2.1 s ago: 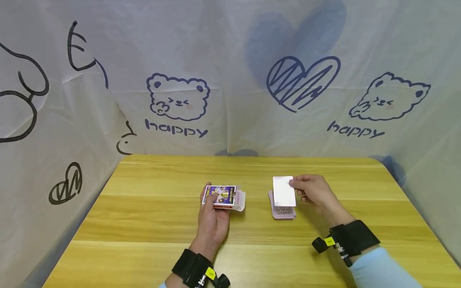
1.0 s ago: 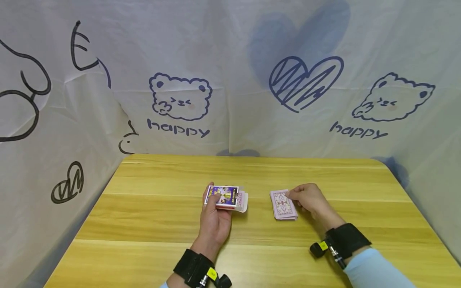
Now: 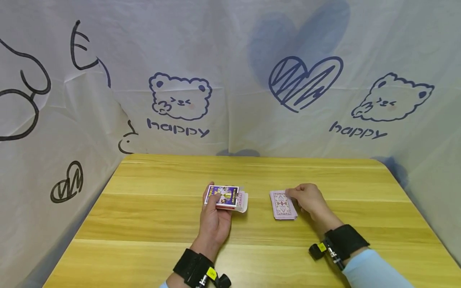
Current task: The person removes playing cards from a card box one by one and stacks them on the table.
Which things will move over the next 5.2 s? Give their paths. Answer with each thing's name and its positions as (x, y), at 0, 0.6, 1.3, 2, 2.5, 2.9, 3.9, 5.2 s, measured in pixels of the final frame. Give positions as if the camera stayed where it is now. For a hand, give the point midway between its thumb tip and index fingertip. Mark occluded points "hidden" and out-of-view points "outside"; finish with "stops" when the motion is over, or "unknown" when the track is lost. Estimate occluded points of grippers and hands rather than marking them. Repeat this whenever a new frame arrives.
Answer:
pink-backed playing card: hidden hidden (245, 198) (243, 196) (248, 190) (262, 182) (288, 199) (283, 203)
right hand: (285, 191) (258, 189) (242, 203) (245, 201) (256, 193) (270, 184) (289, 186) (284, 191)

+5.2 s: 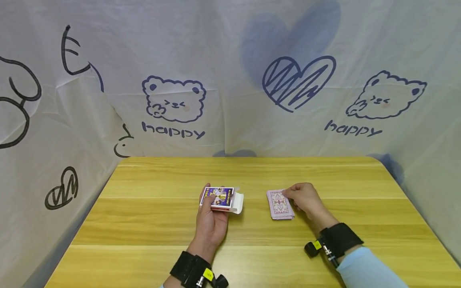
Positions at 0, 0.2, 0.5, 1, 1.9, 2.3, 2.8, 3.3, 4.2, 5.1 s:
purple playing card box: (219, 198) (219, 198) (219, 199) (220, 199) (224, 199) (229, 201) (225, 199) (217, 197) stops
pink-backed playing card: hidden hidden hidden hidden hidden hidden (244, 204) (239, 200) (271, 180) (285, 197)
left hand: (211, 187) (211, 187) (211, 187) (212, 187) (217, 186) (221, 187) (217, 187) (209, 187) stops
right hand: (281, 190) (281, 191) (281, 191) (284, 187) (242, 201) (241, 203) (244, 204) (243, 204) (278, 180) (286, 183)

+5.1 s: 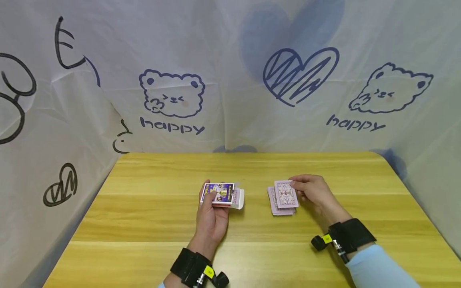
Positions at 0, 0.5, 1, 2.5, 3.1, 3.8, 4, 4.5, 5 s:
pink-backed playing card: (286, 194) (281, 198) (280, 199) (281, 203) stops
pink-backed playing card: hidden hidden hidden hidden hidden (244, 195) (244, 195) (248, 189) (263, 178)
right hand: (287, 179) (282, 184) (281, 186) (261, 184) (240, 200) (248, 196) (249, 196) (255, 190) (268, 180)

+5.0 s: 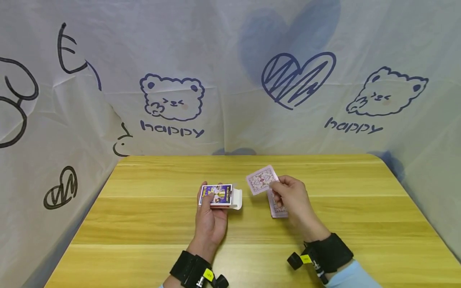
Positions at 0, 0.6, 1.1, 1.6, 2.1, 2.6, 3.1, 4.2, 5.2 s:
purple playing card box: (218, 196) (218, 196) (220, 196) (220, 197) (221, 196) (220, 196) (221, 197) (227, 198) (215, 194)
pink-backed playing card: (262, 180) (275, 186) (288, 194) (281, 199) stops
left hand: (209, 185) (210, 186) (211, 186) (212, 185) (212, 185) (212, 186) (212, 186) (219, 185) (207, 184)
right hand: (267, 182) (281, 179) (288, 182) (282, 187) (281, 190) (282, 191) (282, 184) (242, 200) (247, 201)

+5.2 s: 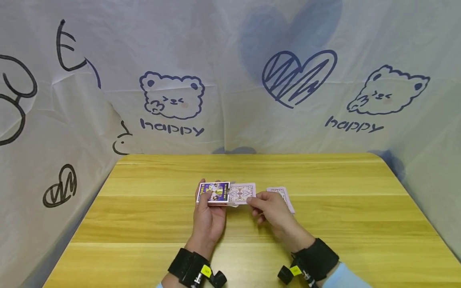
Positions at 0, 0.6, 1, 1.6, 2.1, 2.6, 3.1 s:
purple playing card box: (215, 193) (219, 197) (221, 198) (222, 199) (222, 200) (222, 200) (227, 201)
pink-backed playing card: (242, 194) (281, 180) (283, 188) (282, 199) (279, 200) stops
left hand: (207, 183) (211, 184) (213, 184) (214, 184) (215, 184) (215, 184) (222, 187)
right hand: (247, 199) (285, 174) (288, 176) (282, 185) (280, 187) (281, 189) (284, 186)

